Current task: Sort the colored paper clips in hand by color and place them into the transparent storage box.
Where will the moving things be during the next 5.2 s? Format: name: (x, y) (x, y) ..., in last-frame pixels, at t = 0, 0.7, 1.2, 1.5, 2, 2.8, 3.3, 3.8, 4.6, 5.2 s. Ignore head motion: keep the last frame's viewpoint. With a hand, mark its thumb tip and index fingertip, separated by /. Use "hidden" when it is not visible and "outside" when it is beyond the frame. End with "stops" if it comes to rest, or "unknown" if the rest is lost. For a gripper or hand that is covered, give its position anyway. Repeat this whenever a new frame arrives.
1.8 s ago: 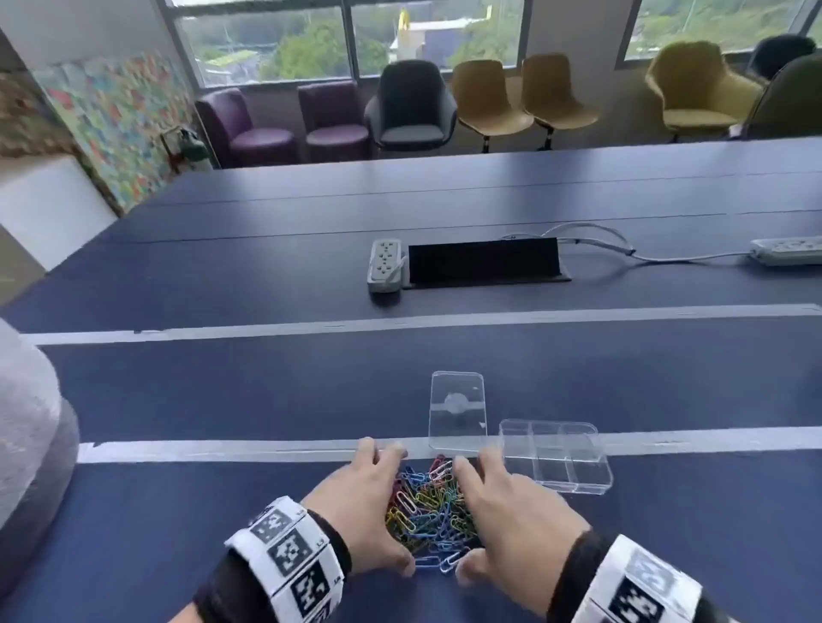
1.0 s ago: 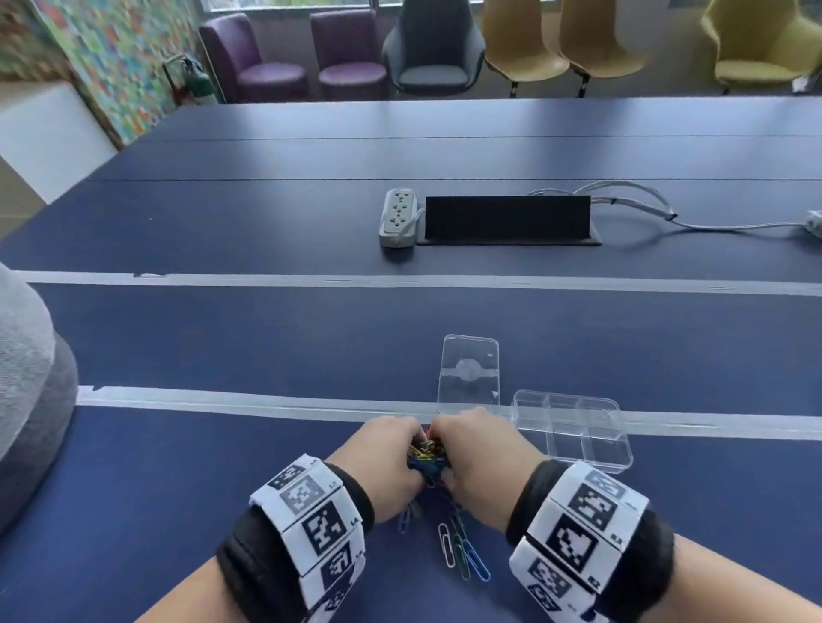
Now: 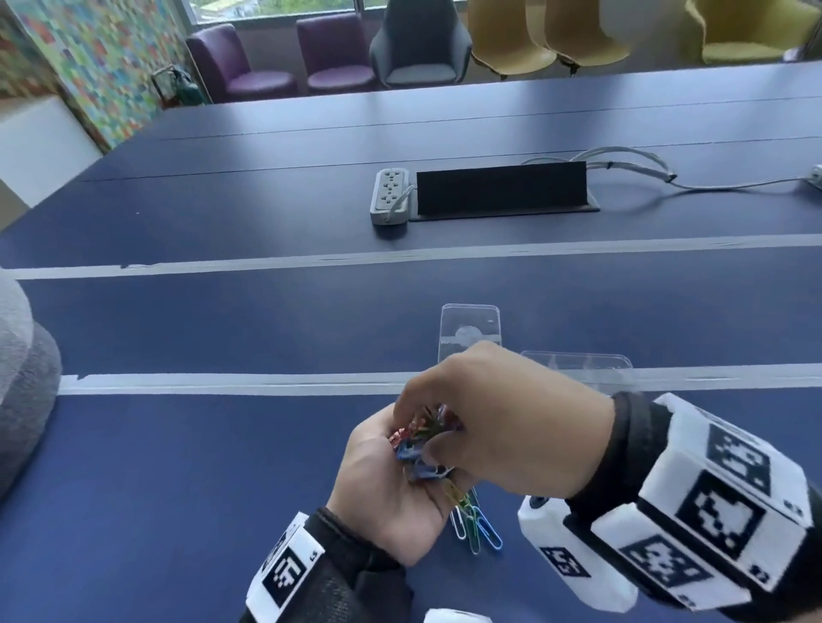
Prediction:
bunch of colored paper clips: (421, 443) (452, 394) (466, 424) (456, 430) (460, 445) (474, 439) (476, 449) (474, 440) stops
blue paper clips: hidden hidden (474, 450) (470, 463) (491, 434) (534, 375) (553, 362) (569, 352) (522, 380) (522, 380)
left hand: (434, 398)/(476, 388) (439, 345)/(491, 352) (466, 380)/(513, 376) (458, 382)/(493, 389) (469, 392)/(495, 413) (466, 392)/(525, 382) (479, 397)/(526, 406) (468, 393)/(528, 389) (457, 387)/(515, 382) (462, 390)/(522, 388)
right hand: (414, 434)/(374, 418) (477, 563)/(469, 554) (518, 424)/(501, 416) (486, 476)/(462, 466) (485, 454)/(466, 451) (555, 330)/(552, 344) (482, 406)/(482, 416) (562, 334)/(563, 328) (543, 352)/(516, 351) (517, 398)/(493, 402)

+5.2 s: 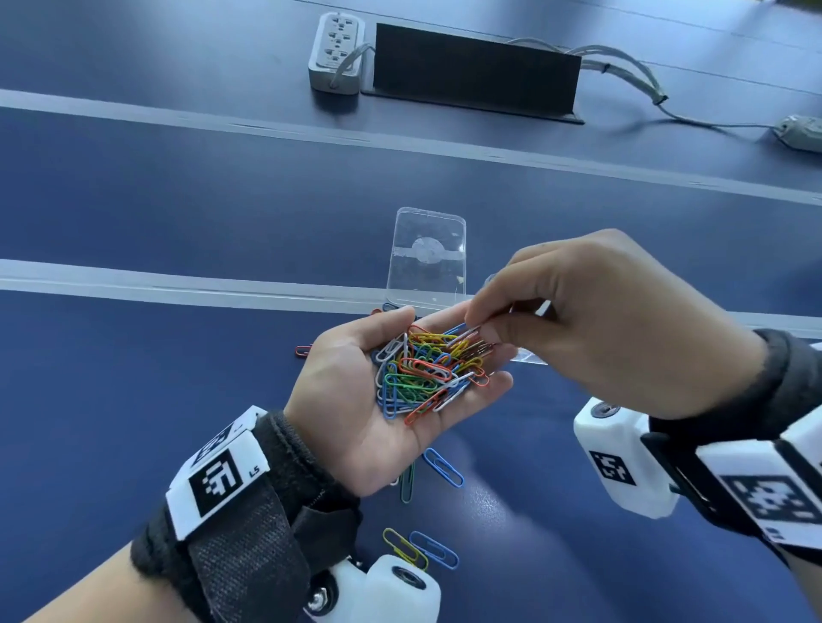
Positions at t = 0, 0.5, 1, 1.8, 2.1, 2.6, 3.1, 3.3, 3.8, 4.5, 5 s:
bunch of colored paper clips: (426, 372) (428, 370) (427, 368) (421, 370) (424, 374) (428, 374) (427, 377) (430, 378) (427, 389) stops
left hand: (423, 314)/(499, 316) (423, 311)/(498, 308) (423, 309)/(496, 308) (415, 312)/(482, 308) (426, 315)/(492, 315) (426, 315)/(490, 311) (431, 312)/(487, 312) (447, 315)/(483, 311) (465, 336)/(474, 321) (453, 321)/(473, 325) (461, 342)/(499, 303)
right hand: (490, 328)/(462, 331) (489, 320)/(461, 307) (577, 249)/(599, 226) (475, 350)/(473, 353) (529, 335)/(537, 343) (492, 337)/(479, 317) (492, 328)/(480, 307) (494, 328)/(482, 310) (494, 324)/(488, 313) (497, 340)/(497, 312) (482, 347)/(469, 312)

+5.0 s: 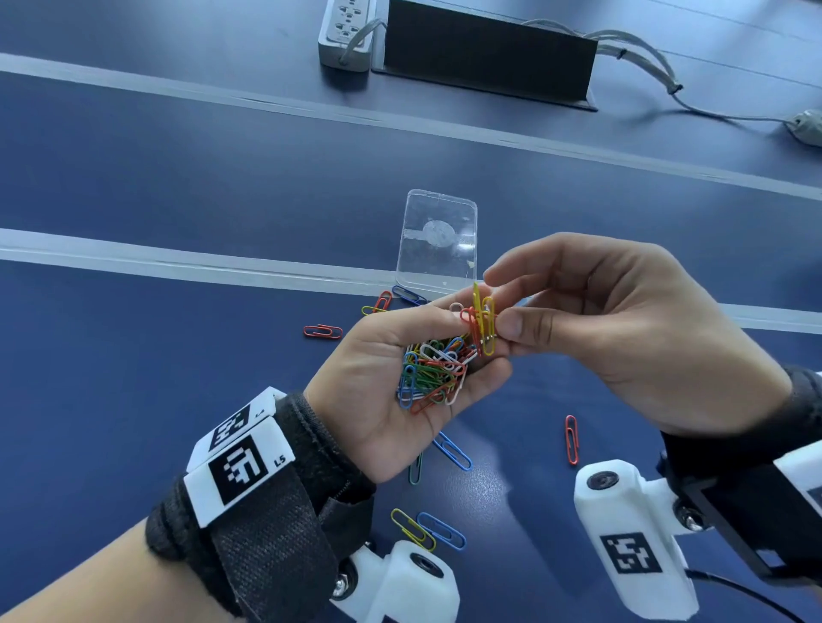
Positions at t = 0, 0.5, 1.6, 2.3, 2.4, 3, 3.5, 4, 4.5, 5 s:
bunch of colored paper clips: (434, 369) (434, 364) (432, 367) (439, 372) (440, 372) (444, 367) (441, 361) (430, 353) (437, 356) (439, 356)
red paper clip: (572, 439) (572, 439) (572, 439) (572, 439) (572, 439) (572, 439) (573, 339) (515, 326) (527, 323) hidden
red paper clip: hidden hidden hidden (452, 263) (463, 259) hidden hidden (517, 323) (526, 322) hidden
left hand: (475, 323)/(513, 286) (469, 308)/(500, 299) (469, 310)/(481, 316) (479, 314)/(493, 317) (478, 312)/(504, 304) (458, 297)/(509, 307) (451, 297)/(502, 308) (438, 290)/(489, 295) (444, 300)/(505, 306) (438, 297)/(500, 291)
right hand: (496, 329)/(486, 292) (488, 302)/(463, 288) (463, 315)/(453, 329) (472, 270)/(449, 258) (479, 272)/(454, 262) (577, 447)/(552, 427) (578, 356)/(602, 360) (523, 297)/(491, 300) (527, 304)/(499, 304) (498, 324)/(459, 307)

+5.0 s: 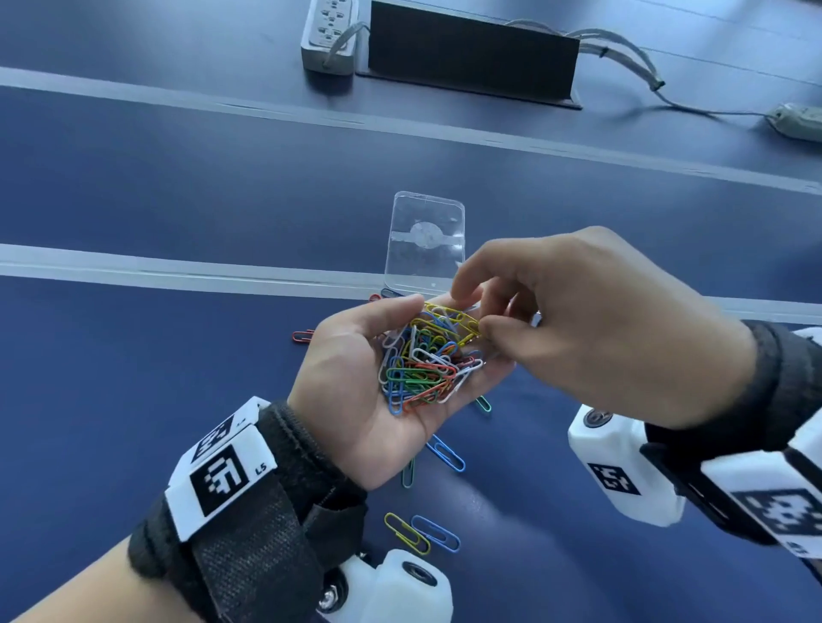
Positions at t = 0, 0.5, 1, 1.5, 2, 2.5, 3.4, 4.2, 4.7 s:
yellow paper clips: hidden hidden hidden hidden (502, 247) hidden hidden (476, 291) (497, 290)
left hand: (427, 299)/(488, 292) (436, 299)/(469, 309) (436, 296)/(471, 302) (414, 296)/(451, 286) (420, 295)/(498, 283) (425, 294)/(489, 297) (415, 293)/(493, 284) (421, 296)/(500, 291) (422, 296)/(493, 283)
right hand: (487, 325)/(447, 309) (450, 313)/(417, 313) (433, 320)/(414, 315) (423, 319)/(411, 323) (494, 225)/(470, 227) (440, 296)/(436, 304) (441, 324)/(446, 325) (461, 316)/(437, 320) (452, 243)/(441, 257)

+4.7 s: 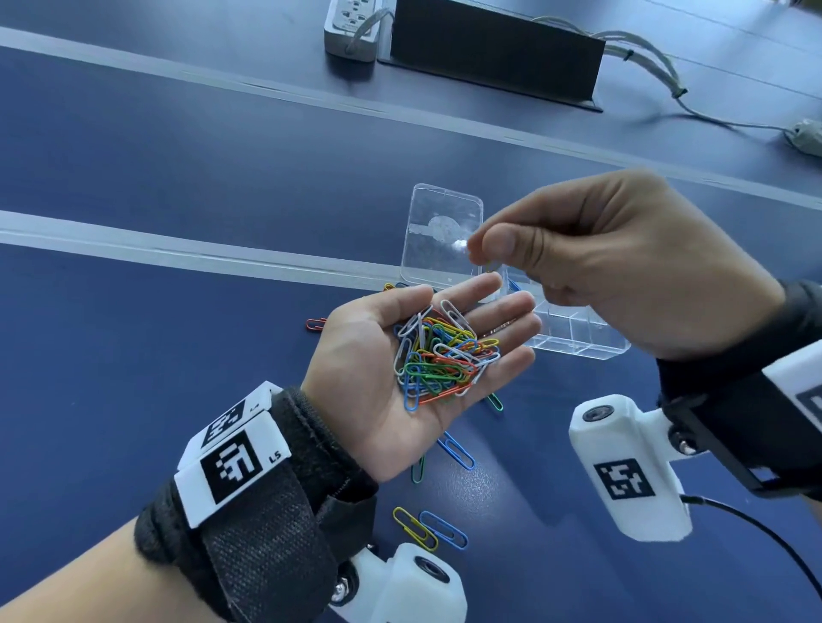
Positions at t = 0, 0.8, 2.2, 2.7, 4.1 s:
yellow paper clips: (522, 288) (560, 289) (559, 328) stops
left hand: (442, 290)/(515, 281) (433, 290)/(500, 271) (431, 290)/(507, 284) (430, 283)/(509, 268) (442, 295)/(519, 281)
right hand: (483, 237)/(467, 251) (491, 334)/(494, 335) (573, 307)/(528, 292) (482, 388)/(455, 375) (462, 307)/(490, 321)

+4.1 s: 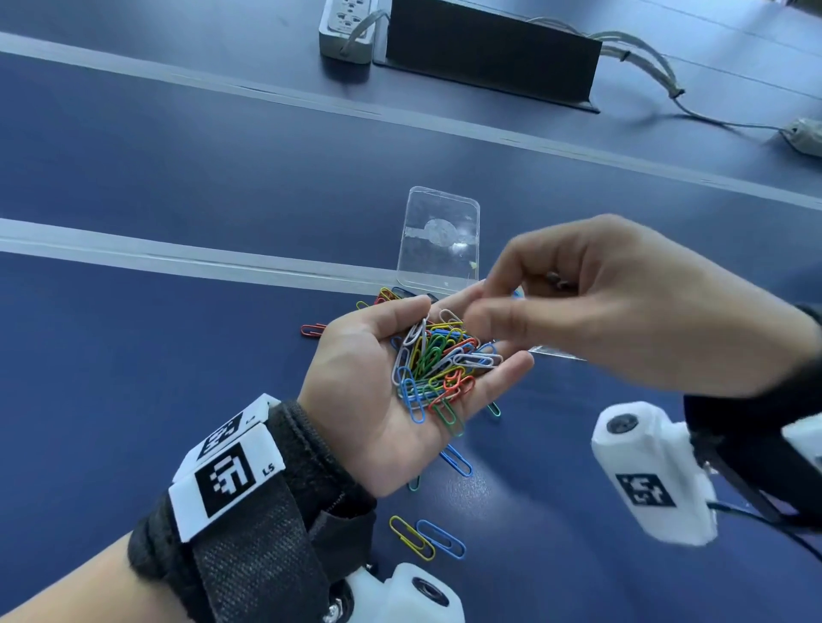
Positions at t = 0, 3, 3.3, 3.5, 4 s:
right hand: (456, 314)/(485, 327) (470, 370)/(422, 371) (472, 378)/(430, 370) (464, 389)/(423, 382) (489, 305)/(445, 330)

